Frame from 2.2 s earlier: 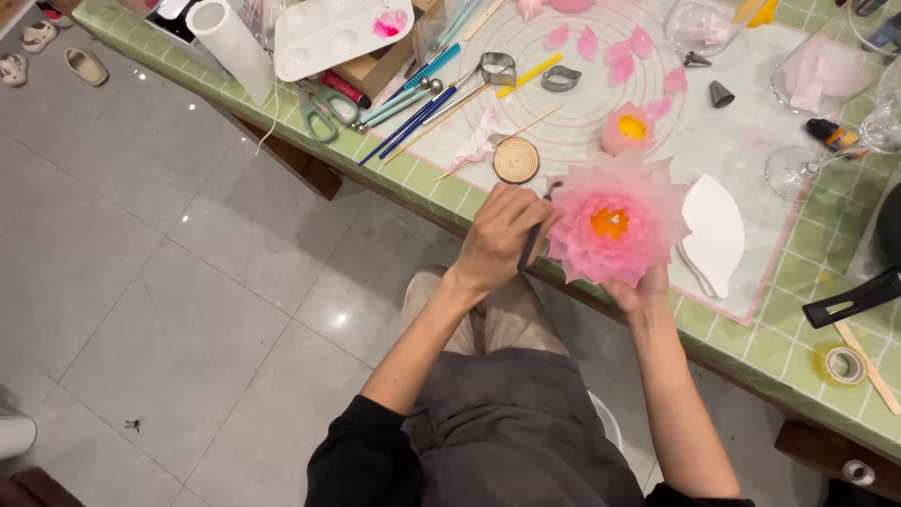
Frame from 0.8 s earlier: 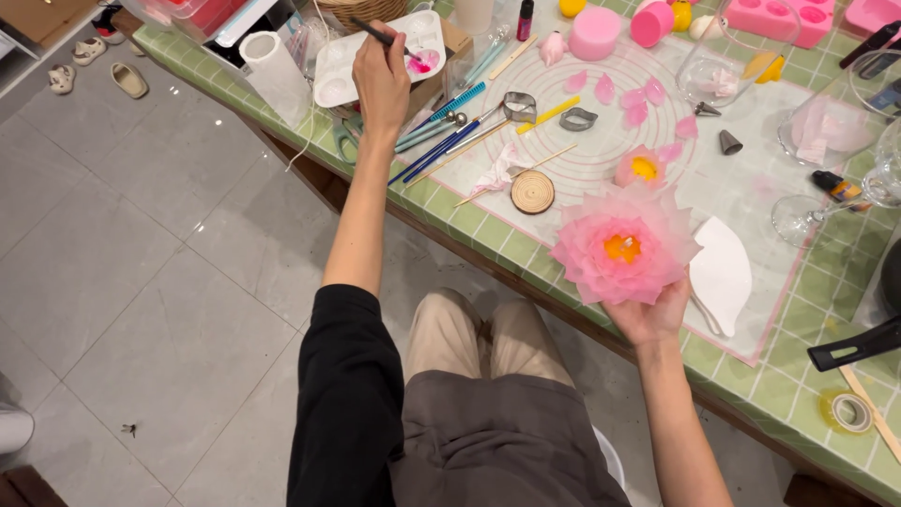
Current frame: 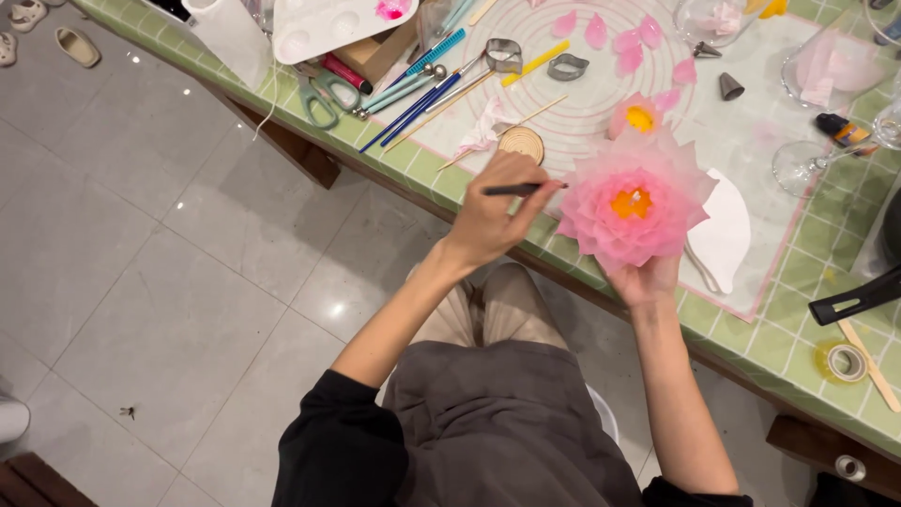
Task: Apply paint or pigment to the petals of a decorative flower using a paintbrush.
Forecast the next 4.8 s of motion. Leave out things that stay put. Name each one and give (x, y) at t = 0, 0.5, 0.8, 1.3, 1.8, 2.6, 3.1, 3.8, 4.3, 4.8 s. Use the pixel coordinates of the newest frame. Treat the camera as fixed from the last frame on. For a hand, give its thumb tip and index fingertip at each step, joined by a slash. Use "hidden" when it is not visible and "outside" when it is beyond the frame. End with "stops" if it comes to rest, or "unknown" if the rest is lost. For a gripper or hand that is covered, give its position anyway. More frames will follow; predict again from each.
black-handled paintbrush: (524, 189) (558, 206) (541, 217) (542, 214) (547, 201) (550, 207) (552, 235) (537, 202) (580, 190) (592, 161)
left hand: (554, 184)/(541, 185) (573, 200)/(562, 193) (559, 211)/(555, 196) (527, 211)/(548, 199) (541, 198)/(557, 187) (575, 212)/(564, 201) (581, 218)/(567, 210) (565, 198)/(549, 200) (581, 201)/(579, 185) (592, 179)/(592, 153)

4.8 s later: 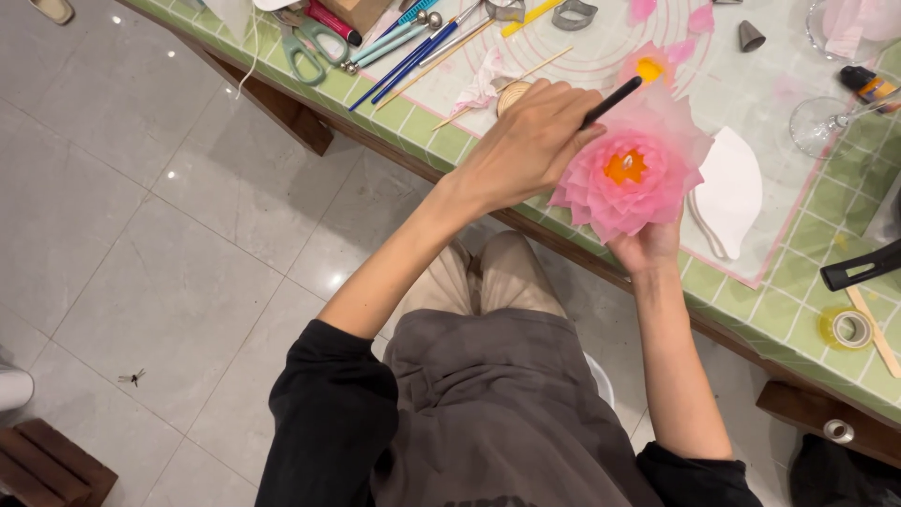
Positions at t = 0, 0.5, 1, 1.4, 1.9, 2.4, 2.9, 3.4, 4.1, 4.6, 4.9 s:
black-handled paintbrush: (598, 110) (615, 105) (604, 89) (600, 86) (570, 103) (580, 124) (583, 120) (580, 125) (558, 136) (564, 142) (517, 139)
left hand: (597, 131)/(598, 101) (606, 135)/(615, 99) (599, 117)/(601, 82) (597, 111)/(602, 85) (578, 107)/(570, 106) (589, 131)/(583, 106) (589, 129)/(582, 104) (584, 128)/(576, 110) (584, 121)/(564, 135) (585, 127)/(570, 135) (556, 115)/(539, 139)

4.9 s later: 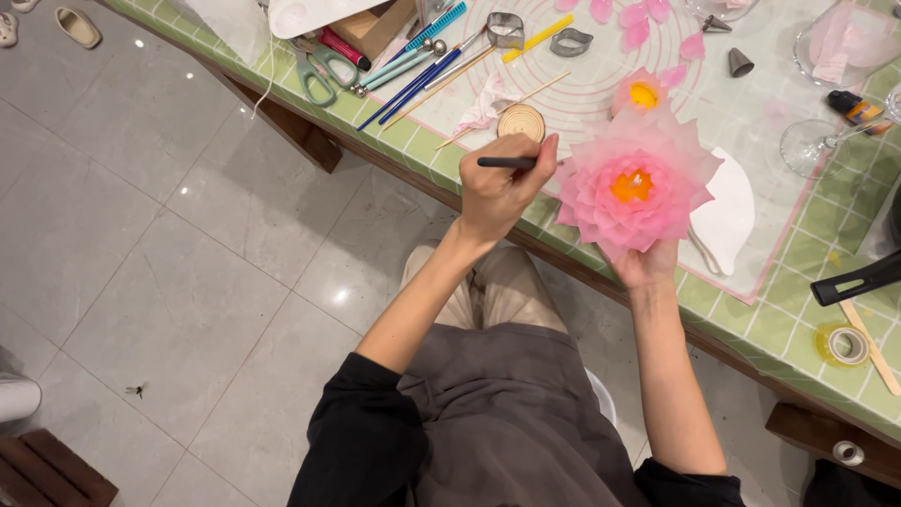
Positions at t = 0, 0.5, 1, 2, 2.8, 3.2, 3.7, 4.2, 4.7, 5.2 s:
large pink lotus flower candle: (636, 182) (640, 184) (644, 184) (643, 184) (643, 185) (643, 185) (657, 200) (673, 198) (684, 193) (687, 186)
black-handled paintbrush: (518, 162) (522, 180) (522, 193) (552, 195) (551, 184) (534, 160) (484, 125) (495, 163) (505, 181) (552, 200)
left hand: (555, 140)/(539, 162) (557, 155)/(539, 175) (557, 162)/(538, 179) (582, 188)/(571, 180) (581, 170)/(564, 173) (567, 158)/(549, 167) (495, 118)/(507, 135) (515, 157)/(526, 169) (514, 174)/(524, 181) (581, 185)/(585, 187)
right hand: (673, 184)/(631, 159) (669, 190)/(634, 165) (676, 191)/(635, 166) (668, 194)/(636, 171) (672, 191)/(637, 167) (674, 191)/(636, 166) (681, 194)/(650, 175) (599, 214)/(617, 189) (683, 196)/(662, 176) (698, 185)/(661, 154)

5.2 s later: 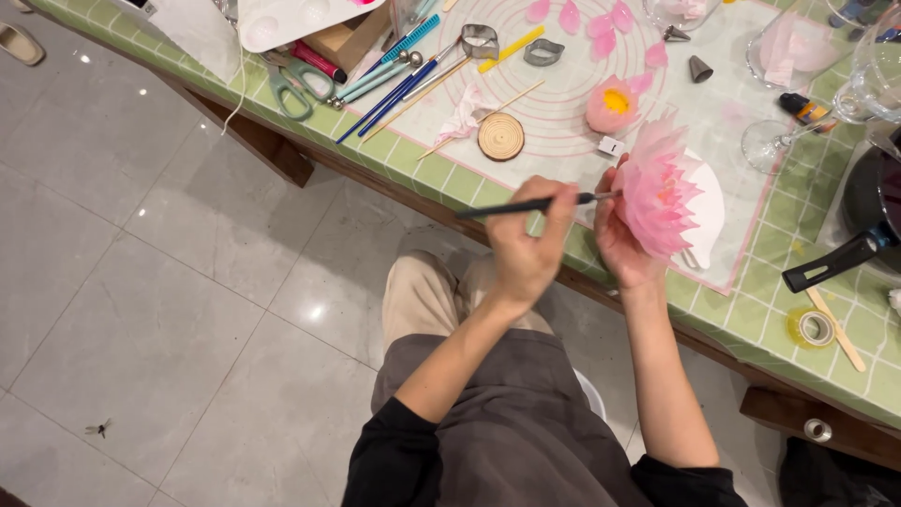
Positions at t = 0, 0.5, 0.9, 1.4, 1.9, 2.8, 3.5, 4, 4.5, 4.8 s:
large pink lotus flower candle: (657, 187) (660, 185) (661, 182) (666, 177) (667, 167) (668, 168) (666, 165) (670, 165) (665, 161) (663, 161)
black-handled paintbrush: (536, 204) (581, 201) (581, 198) (571, 189) (590, 209) (546, 202) (526, 219) (544, 247) (531, 237) (523, 231)
left hand: (564, 189)/(567, 191) (629, 184)/(620, 188) (632, 191)/(628, 188) (606, 169)/(605, 180) (627, 194)/(625, 201) (574, 186)/(575, 197) (550, 201)/(551, 211) (567, 218)/(565, 229) (569, 218)/(568, 221) (552, 213)/(552, 222)
right hand: (668, 187)/(632, 158) (661, 182)/(631, 160) (661, 181)/(628, 159) (662, 175)/(635, 155) (673, 170)/(639, 148) (679, 165)/(651, 145) (697, 170)/(670, 140) (715, 185)/(686, 143) (715, 191)/(687, 146) (714, 192)/(691, 149)

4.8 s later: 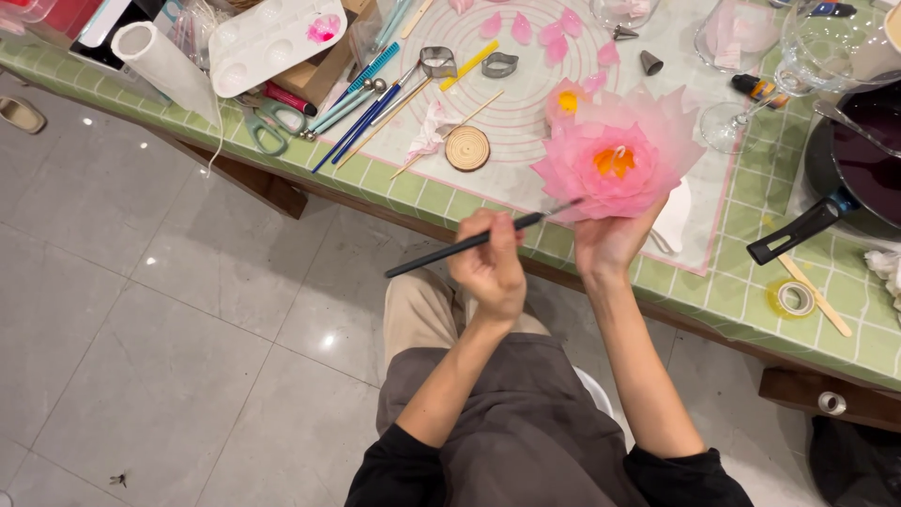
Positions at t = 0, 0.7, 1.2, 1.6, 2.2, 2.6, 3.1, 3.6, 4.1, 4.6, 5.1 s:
large pink lotus flower candle: (617, 158) (621, 158) (618, 156) (607, 156) (604, 159) (582, 164) (598, 162) (613, 159) (627, 176) (625, 183) (617, 188)
black-handled paintbrush: (483, 238) (518, 265) (502, 263) (531, 269) (464, 240) (490, 258) (494, 289) (487, 263) (464, 240) (454, 230) (521, 264)
left hand: (508, 218)/(510, 227) (551, 233)/(543, 245) (527, 224)/(525, 234) (560, 238)/(553, 239) (495, 220)/(491, 222) (525, 226)/(513, 228) (530, 245)/(519, 245) (526, 234)/(518, 241) (489, 226)/(491, 231) (465, 219)/(472, 224) (546, 234)/(534, 238)
right hand: (667, 182)/(642, 143) (675, 188)/(665, 146) (674, 188)/(653, 144) (653, 201)/(606, 184) (662, 175)/(622, 133) (628, 166)/(581, 136) (651, 173)/(605, 134) (668, 185)/(636, 133) (654, 187)/(634, 154) (658, 192)/(634, 161) (654, 201)/(624, 169)

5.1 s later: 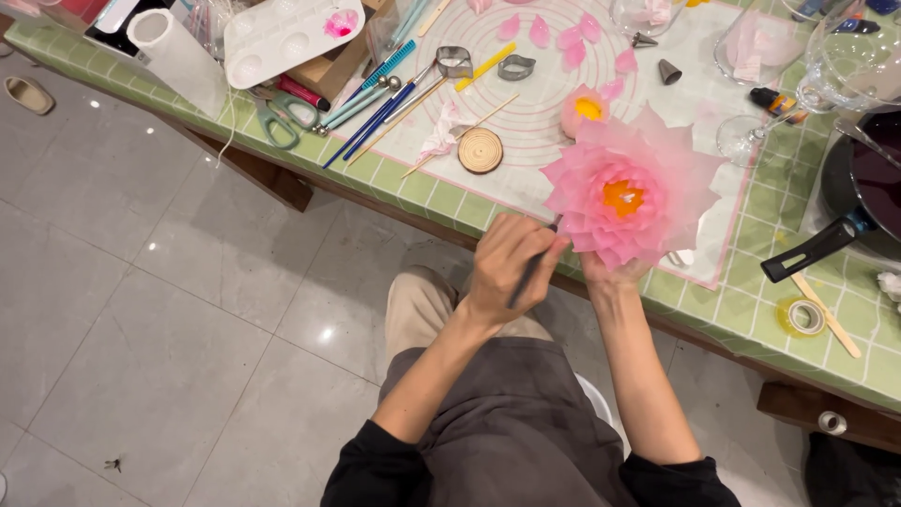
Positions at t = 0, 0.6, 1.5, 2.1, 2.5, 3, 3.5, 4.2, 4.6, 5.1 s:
large pink lotus flower candle: (628, 192) (624, 194) (595, 189) (561, 189) (568, 191) (561, 191) (567, 187) (581, 187) stops
black-handled paintbrush: (532, 265) (524, 219) (278, 149) (242, 153) (236, 21) (267, 13) (268, 6) (425, 194) (489, 198) (502, 223)
left hand: (559, 236)/(546, 240) (551, 209)/(541, 223) (297, 131)/(309, 141) (257, 134)/(271, 144) (249, 3)/(255, 14) (280, 4)/(279, 15) outside/(275, 5) (449, 180)/(448, 187) (513, 183)/(504, 189) (524, 198)/(514, 195)
right hand: (666, 205)/(636, 172) (662, 207)/(632, 177) (647, 182)/(585, 151) (604, 170)/(560, 148) (602, 185)/(563, 168) (595, 184)/(554, 171) (598, 180)/(559, 166) (627, 185)/(587, 161) stops

